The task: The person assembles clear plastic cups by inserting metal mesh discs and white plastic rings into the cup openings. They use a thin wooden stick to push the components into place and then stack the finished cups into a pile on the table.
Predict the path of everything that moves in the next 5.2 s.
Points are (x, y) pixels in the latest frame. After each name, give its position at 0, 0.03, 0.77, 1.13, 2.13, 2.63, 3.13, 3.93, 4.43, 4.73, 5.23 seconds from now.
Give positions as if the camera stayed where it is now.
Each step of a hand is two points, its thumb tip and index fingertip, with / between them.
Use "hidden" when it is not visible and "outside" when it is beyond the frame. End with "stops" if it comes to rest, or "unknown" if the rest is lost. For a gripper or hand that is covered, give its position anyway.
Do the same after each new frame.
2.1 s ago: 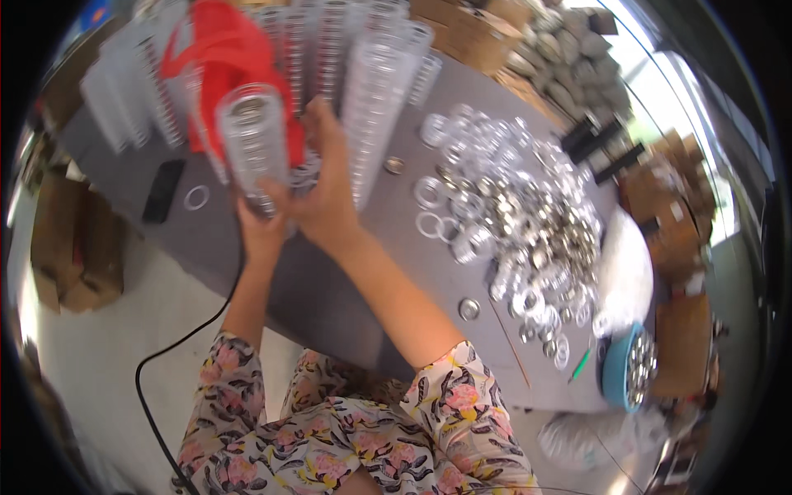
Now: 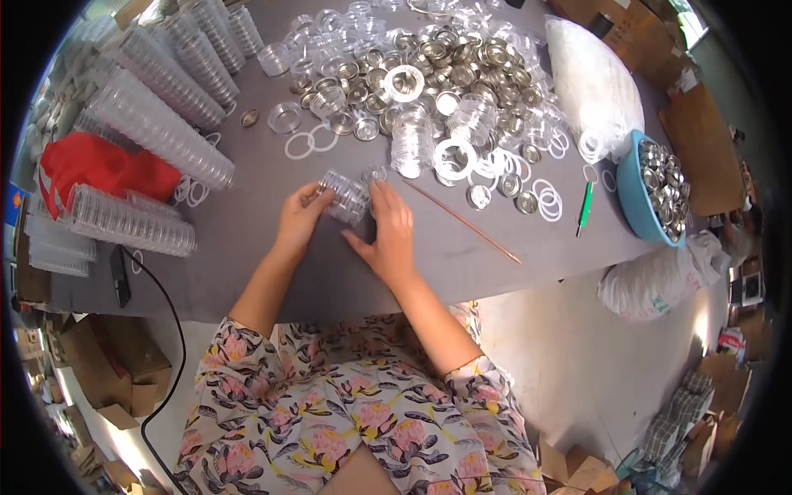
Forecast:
clear plastic cup: hidden hidden (317, 217) (319, 216) (339, 238) (354, 255) stops
clear plastic cup: (332, 191) (333, 194) (299, 208) (270, 208) stops
clear plastic cup: hidden hidden hidden hidden hidden hidden hidden hidden (346, 182) (331, 202) (319, 206)
left hand: (333, 192)/(335, 187) (331, 197)/(335, 193) (307, 229)/(303, 218) (286, 225)/(279, 204) (346, 262)/(344, 247) (414, 167)/(414, 121) (391, 150)/(400, 131) (355, 187)/(353, 174) (353, 174)/(352, 162) (329, 199)/(330, 178) (341, 219)/(352, 200)
right hand: (352, 232)/(374, 188) (348, 234)/(369, 187) (403, 256)/(433, 226) (374, 259)/(375, 238) (358, 279)/(378, 228) (402, 267)/(429, 225) (431, 247)/(467, 209) (435, 227)/(463, 199) (364, 219)/(384, 161) (364, 210)/(386, 164) (445, 175)/(452, 164)

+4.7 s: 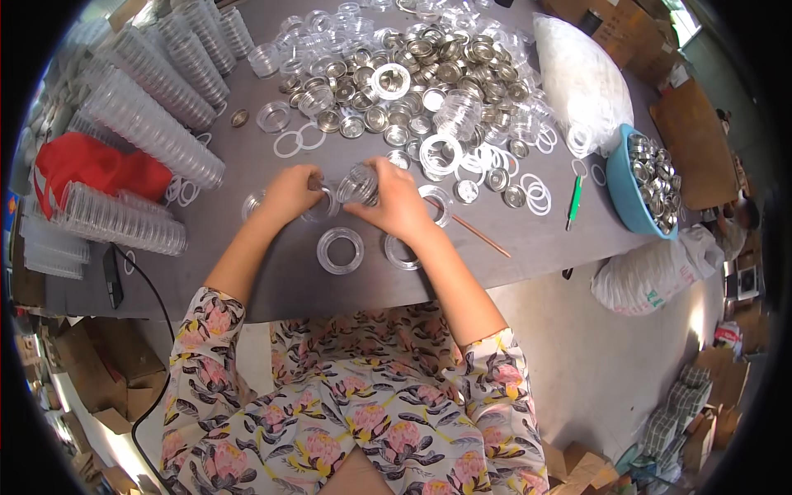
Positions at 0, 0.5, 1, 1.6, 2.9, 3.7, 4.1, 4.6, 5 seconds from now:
clear plastic cup: (318, 200) (306, 203) (292, 207) stops
clear plastic cup: hidden hidden (416, 167) (351, 160) hidden hidden (330, 163) stops
clear plastic cup: hidden hidden hidden hidden (261, 167) (238, 182) stops
left hand: (316, 197)/(317, 176) (328, 217)/(338, 197) (420, 190)/(429, 130) (358, 174)/(347, 129) (251, 165)/(254, 164) (242, 201)/(239, 191) (266, 193)/(259, 178) (364, 189)/(368, 170) (406, 224)/(411, 186)
right hand: (350, 207)/(371, 161) (430, 171)/(437, 160) (436, 173)/(429, 166) (465, 119)/(468, 90) (273, 152)/(277, 150) (252, 130)/(258, 121) outside (485, 480)/(482, 469) (483, 242)/(491, 229)

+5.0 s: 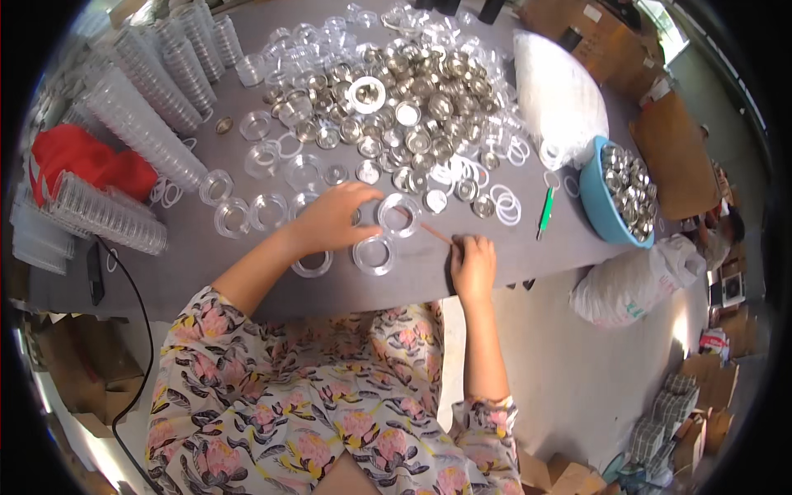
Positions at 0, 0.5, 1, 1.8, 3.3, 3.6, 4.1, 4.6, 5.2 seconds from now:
thin wooden stick: (427, 228) (464, 237) (514, 233) (465, 149) (361, 140) (298, 161) (314, 159) (359, 176) (354, 164)
bunch of white plastic rings: (458, 172) (458, 170) (432, 162) (428, 173) (336, 223) (293, 237) (297, 242) (328, 240) (321, 236)
white plastic ring: hidden hidden hidden (395, 173) (241, 242) (234, 245) stops
white plastic ring: hidden hidden hidden hidden hidden hidden (268, 242) (214, 191) (216, 185)
left hand: (374, 230)/(379, 194) (428, 190)/(443, 179) (418, 176)/(426, 169) (408, 160)/(407, 156) (250, 256)/(246, 249) (259, 244)/(266, 229) (250, 239)/(257, 236) (199, 197)/(203, 193) (217, 195)/(210, 183)
right hand: (452, 249)/(460, 237) (487, 265)/(494, 270) (485, 263)/(470, 282) (434, 168)/(426, 176) (328, 211)/(325, 222) (286, 227)/(285, 237) (298, 232)/(292, 238) (334, 226)/(325, 242) (324, 222)/(318, 230)

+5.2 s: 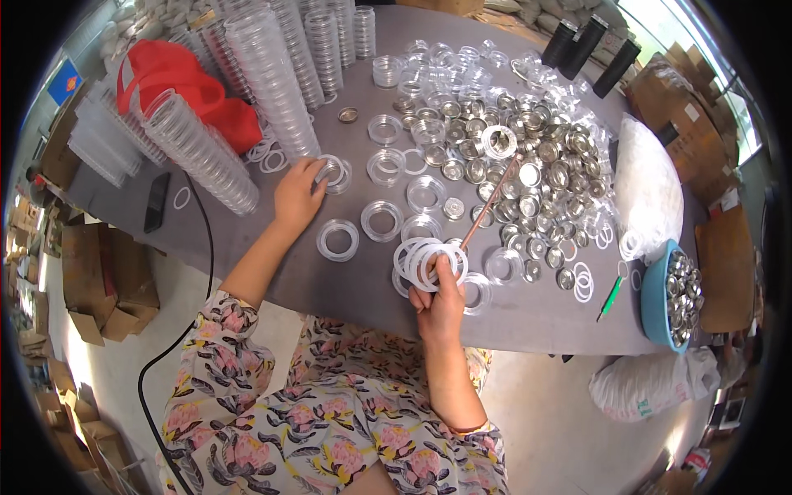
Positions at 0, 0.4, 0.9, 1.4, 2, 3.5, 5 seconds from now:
thin wooden stick: (486, 210) (482, 213) (458, 208) (482, 241) (543, 243) (491, 223) (501, 245)
clear plastic cup: (332, 173) (335, 199) stops
bunch of white plastic rings: (432, 264) (428, 265) (415, 269) (432, 278) (476, 283) (442, 288) (456, 294)
white plastic ring: (332, 172) (335, 199) stops
white plastic ring: hidden hidden hidden (397, 268) (384, 158) (387, 167) (387, 167)
white plastic ring: hidden hidden hidden hidden hidden (413, 280) (380, 224)
left hand: (328, 182)/(325, 167) (332, 210)/(336, 204) (393, 249)/(401, 249) (383, 249)/(390, 248) (373, 145)/(370, 143) (407, 269)/(409, 263) (429, 286)/(435, 281)
right hand: (445, 255)/(436, 259) (441, 256)/(431, 262) (422, 259)/(411, 264) (448, 274)/(432, 276) (490, 277)/(476, 281) (450, 276)/(436, 282) (460, 282)/(449, 284)

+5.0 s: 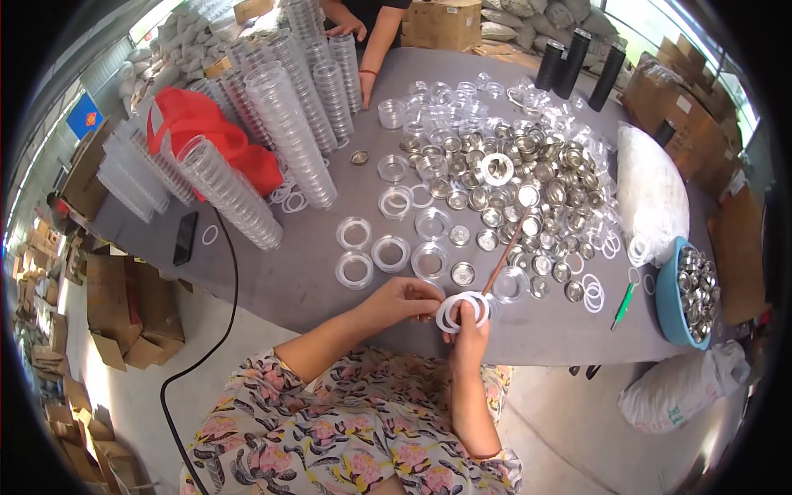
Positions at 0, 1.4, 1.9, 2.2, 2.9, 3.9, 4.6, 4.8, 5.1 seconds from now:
thin wooden stick: (502, 262) (477, 252) (490, 254) (525, 264) (540, 269) (524, 257) (537, 261) (538, 258) (530, 256)
bunch of white plastic rings: (463, 312) (449, 318) (453, 315) (480, 317) (494, 319) (483, 309) (489, 320) stops
white plastic ring: hidden (427, 309) (423, 300) (420, 269) (430, 222) stops
white plastic ring: hidden hidden hidden hidden hidden (469, 304) (428, 256) stops
left hand: (436, 305)/(442, 301) (405, 310)/(412, 305) (404, 298)/(407, 294) (401, 264)/(399, 259) (420, 230)/(420, 225) (464, 290)/(465, 287) (420, 245)/(418, 247) (419, 254)/(414, 249) (433, 264)/(432, 252)
right hand: (467, 300)/(457, 303) (448, 310)/(437, 310) (456, 308)/(447, 311) (483, 310)/(474, 312) (497, 308)/(486, 312) (482, 300)/(475, 304) (491, 310)/(479, 309) (491, 307)/(479, 307) (487, 306)/(475, 303)

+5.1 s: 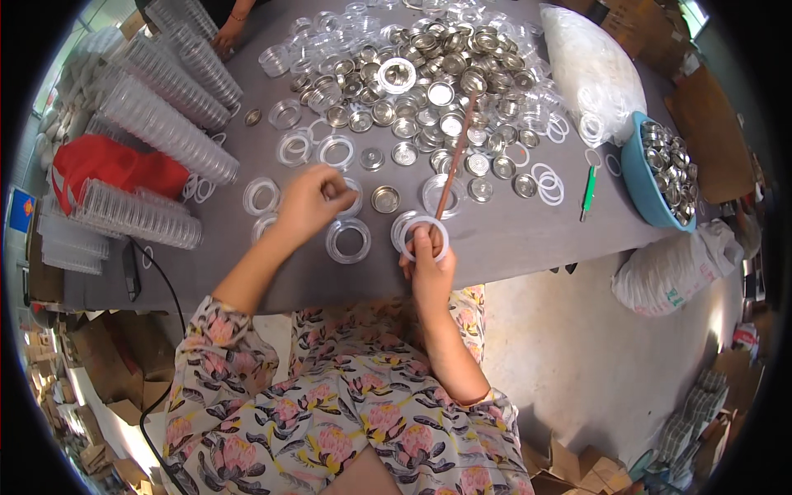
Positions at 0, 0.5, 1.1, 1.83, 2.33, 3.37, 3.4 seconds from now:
thin wooden stick: (455, 158) (421, 172) (533, 235) (523, 218) (518, 213) (455, 219) (457, 214)
bunch of white plastic rings: (423, 239) (403, 234) hidden hidden hidden hidden hidden
white plastic ring: hidden (395, 223) (286, 114) (288, 121) (289, 128) (280, 128) (280, 128)
left hand: (349, 199)/(345, 186) (378, 228)/(378, 223) (276, 124)/(276, 121) (286, 134)/(286, 130) (290, 141)/(290, 138) (340, 308)/(343, 298) (345, 311)/(349, 300)
right hand: (420, 229)/(407, 228) (396, 236)/(396, 232) (493, 253)/(484, 249) (491, 247)/(482, 246) (490, 243)/(480, 245) (469, 233)/(476, 215) (472, 234)/(478, 217)

